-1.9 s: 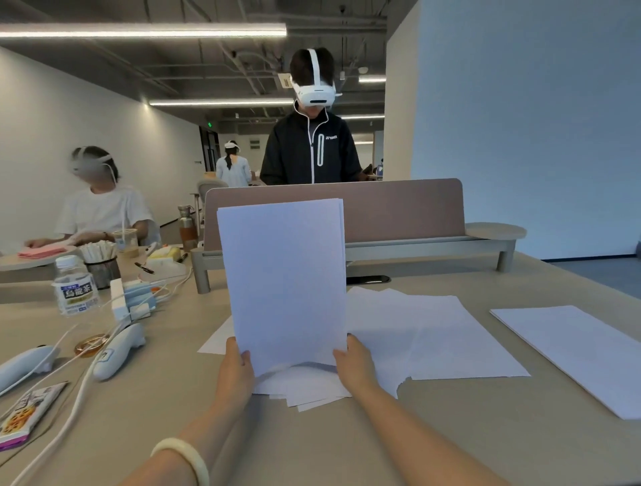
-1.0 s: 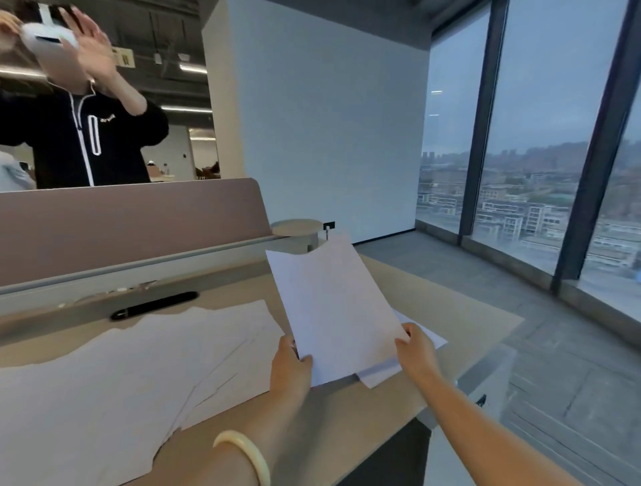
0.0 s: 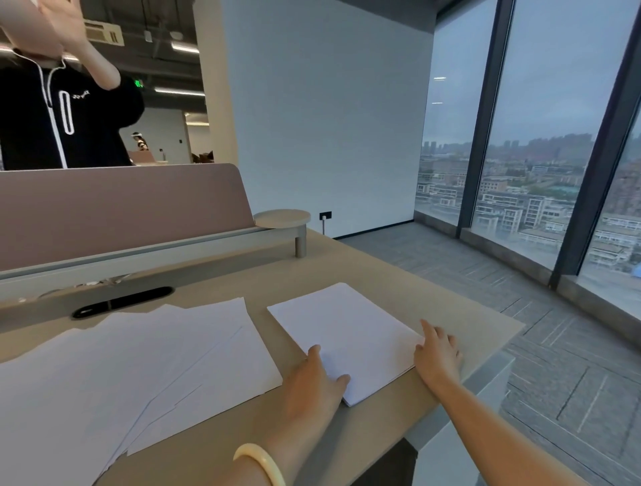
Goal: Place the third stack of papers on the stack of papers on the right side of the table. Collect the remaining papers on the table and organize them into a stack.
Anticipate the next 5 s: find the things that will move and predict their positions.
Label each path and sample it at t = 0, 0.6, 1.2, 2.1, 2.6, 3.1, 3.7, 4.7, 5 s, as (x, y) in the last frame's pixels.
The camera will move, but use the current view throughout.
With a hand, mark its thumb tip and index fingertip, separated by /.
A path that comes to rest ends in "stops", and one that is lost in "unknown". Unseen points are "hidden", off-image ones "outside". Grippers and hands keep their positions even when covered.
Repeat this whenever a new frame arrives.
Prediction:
stack of white paper: (347, 337) (339, 338) (58, 446) stops
left hand: (347, 367)/(318, 339) (342, 362)/(308, 340) (211, 369)/(178, 339) outside outside outside outside outside outside
right hand: (426, 344)/(427, 317) (417, 339)/(426, 318) (272, 356)/(284, 330) outside outside/(0, 452) outside/(15, 433) outside/(19, 426) outside outside

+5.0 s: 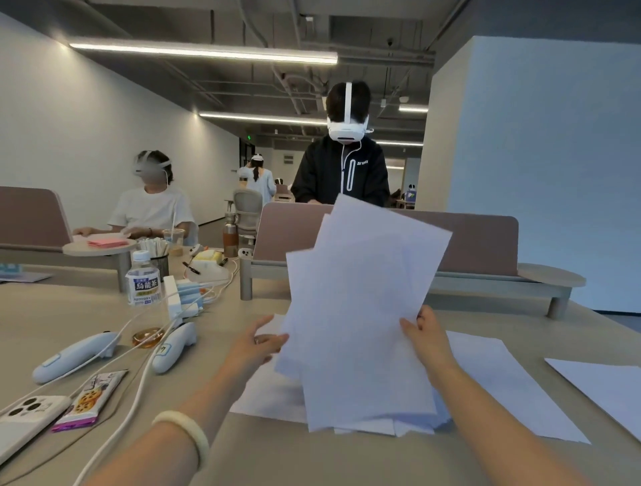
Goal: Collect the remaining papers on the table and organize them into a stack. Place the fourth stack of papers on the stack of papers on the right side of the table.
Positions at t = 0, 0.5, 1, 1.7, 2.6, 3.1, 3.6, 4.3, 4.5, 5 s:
stack of white paper: (364, 316) (359, 319) (358, 316) (374, 313) outside outside outside outside outside (566, 370)
left hand: (291, 335)/(280, 316) (311, 343)/(307, 334) (296, 345)/(307, 347) (304, 353)/(314, 364) (570, 402)/(576, 401) outside/(622, 395) outside outside/(640, 418) outside/(630, 409) (515, 366)/(498, 337)
right hand: (403, 317)/(404, 306) (394, 324)/(396, 321) (388, 347)/(392, 335) (410, 378)/(403, 370) outside outside outside outside outside (610, 383)/(614, 363)

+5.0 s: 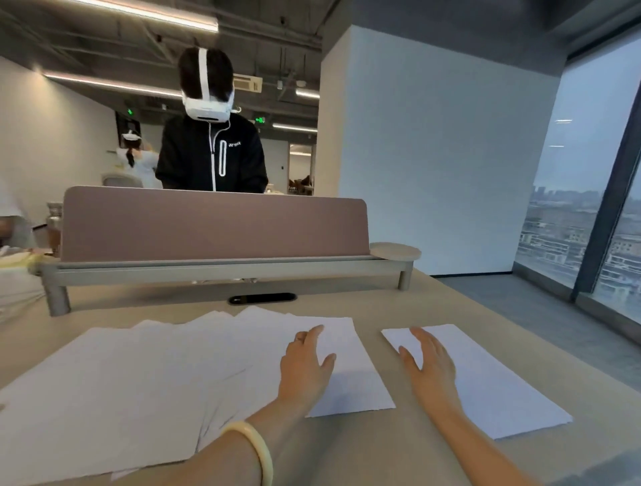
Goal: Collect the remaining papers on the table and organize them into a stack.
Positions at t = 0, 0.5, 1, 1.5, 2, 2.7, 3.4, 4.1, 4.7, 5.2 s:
stack of white paper: hidden (125, 408) (85, 416) (78, 439) (86, 447) (86, 454) (86, 443) (126, 389) (140, 364) (127, 380)
left hand: (331, 347)/(321, 320) (95, 404)/(74, 376) (13, 459)/outside outside (39, 448)/outside outside/(1, 427) outside/(7, 424) (41, 409)/outside (68, 432)/(82, 421) (50, 446)/(72, 417)
right hand: (405, 349)/(412, 328) (199, 391)/(223, 360) (102, 434)/(159, 385) (106, 477)/(133, 425) (125, 429)/(160, 436) (152, 409)/(195, 369) (158, 403)/(170, 395) (195, 395)/(198, 374) (212, 357)/(191, 379) (200, 361)/(165, 372)

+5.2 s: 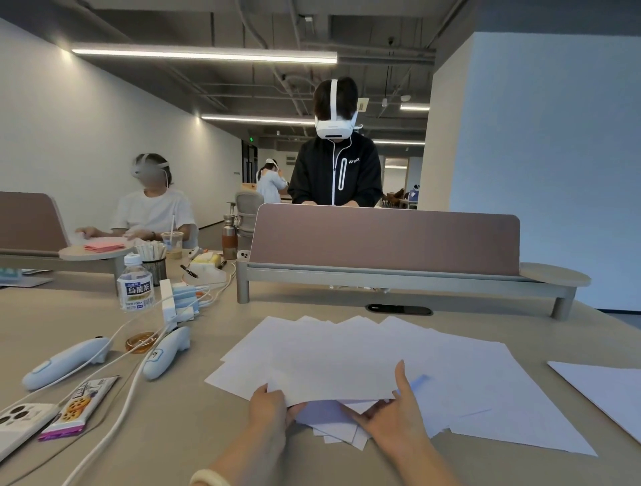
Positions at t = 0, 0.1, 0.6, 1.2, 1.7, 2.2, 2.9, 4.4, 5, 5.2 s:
stack of white paper: (334, 363) (333, 363) (345, 371) (304, 386) (310, 388) (316, 382) (328, 395) (342, 390) stops
left hand: (283, 402)/(293, 384) (282, 403)/(290, 386) (315, 377)/(310, 405) (270, 396)/(262, 384) (278, 383)/(277, 377) (273, 377)/(272, 374) (274, 398)/(269, 385) (309, 378)/(296, 361) (310, 375)/(289, 366) (309, 379)/(287, 370)
right hand: (395, 358)/(363, 362) (387, 361)/(363, 365) (368, 400)/(364, 389) (379, 366)/(395, 350) (361, 390)/(379, 361) (368, 386)/(398, 360) (412, 394)/(417, 400) (394, 380)/(415, 360) (384, 384)/(394, 380) (379, 391)/(385, 382)

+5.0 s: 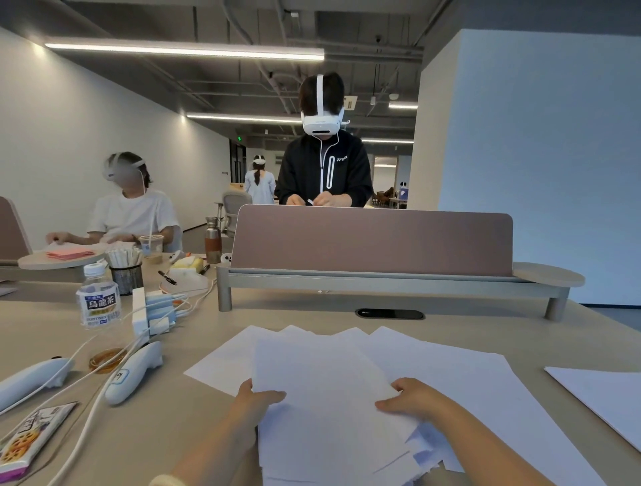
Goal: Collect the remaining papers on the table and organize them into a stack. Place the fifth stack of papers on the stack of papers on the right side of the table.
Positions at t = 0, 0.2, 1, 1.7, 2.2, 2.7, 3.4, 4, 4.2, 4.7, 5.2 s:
stack of white paper: (330, 411) (325, 411) (316, 354) (320, 319) (314, 331) (312, 327) (311, 324) (316, 323) (342, 313) (523, 352) outside
left hand: (292, 396)/(270, 384) (291, 401)/(269, 388) (257, 344)/(248, 324) (270, 337)/(259, 321) (263, 343)/(256, 326) (260, 358)/(256, 347) (259, 385)/(262, 375) (261, 402)/(265, 394) (290, 388)/(296, 379) (498, 406)/(493, 382) outside/(639, 409)
right hand: (375, 401)/(385, 395) (369, 409)/(375, 398) (367, 379)/(361, 369) (363, 363)/(366, 345) (363, 345)/(362, 334) (358, 356)/(359, 342) (362, 388)/(357, 369) (369, 409)/(361, 391) (403, 396)/(393, 379) outside/(636, 405) outside

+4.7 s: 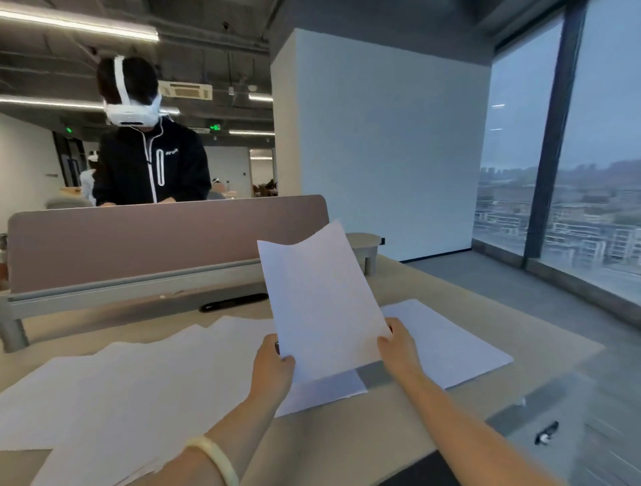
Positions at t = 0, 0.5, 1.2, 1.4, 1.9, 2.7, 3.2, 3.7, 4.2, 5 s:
stack of white paper: (322, 306) (423, 327) (425, 345) (424, 345) (403, 332) stops
stack of white paper: hidden hidden hidden hidden hidden (120, 417) (120, 417) (72, 425) (67, 428) (88, 447)
left hand: (286, 355)/(286, 337) (411, 350)/(390, 325) (434, 358)/(400, 340) (431, 356)/(394, 339) (413, 340)/(382, 322) (108, 387)/(68, 368) (88, 450)/(46, 430) (58, 433)/(16, 440) (16, 469)/(13, 460) (35, 455)/(39, 473)
right hand: (387, 339)/(379, 323) (494, 347)/(487, 330) (498, 351)/(496, 331) (490, 346)/(496, 330) (473, 328)/(487, 313) (231, 363)/(251, 339) (197, 401)/(233, 367) (155, 419)/(194, 373) (187, 397)/(204, 381) (205, 409)/(201, 393)

